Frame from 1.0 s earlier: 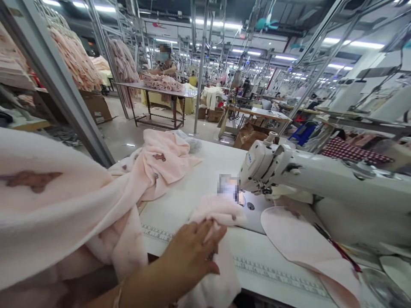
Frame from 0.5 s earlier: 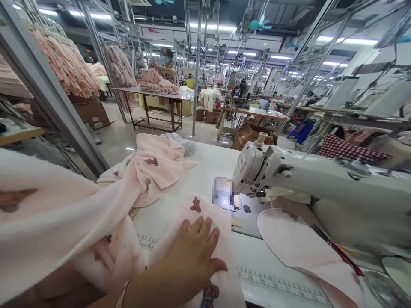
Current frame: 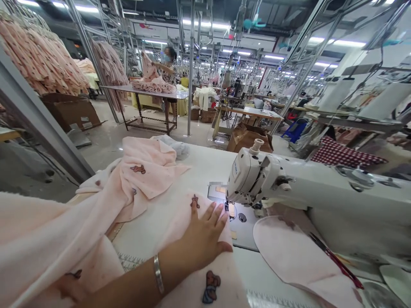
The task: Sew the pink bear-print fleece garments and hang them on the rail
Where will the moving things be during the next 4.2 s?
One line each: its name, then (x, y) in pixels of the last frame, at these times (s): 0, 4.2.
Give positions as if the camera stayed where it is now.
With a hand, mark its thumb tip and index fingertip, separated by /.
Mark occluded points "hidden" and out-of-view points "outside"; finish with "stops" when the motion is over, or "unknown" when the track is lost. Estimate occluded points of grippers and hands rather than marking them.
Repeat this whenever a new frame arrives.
left hand: (239, 251)/(230, 217) (229, 262)/(229, 233)
right hand: (235, 267)/(231, 250) (251, 287)/(237, 280)

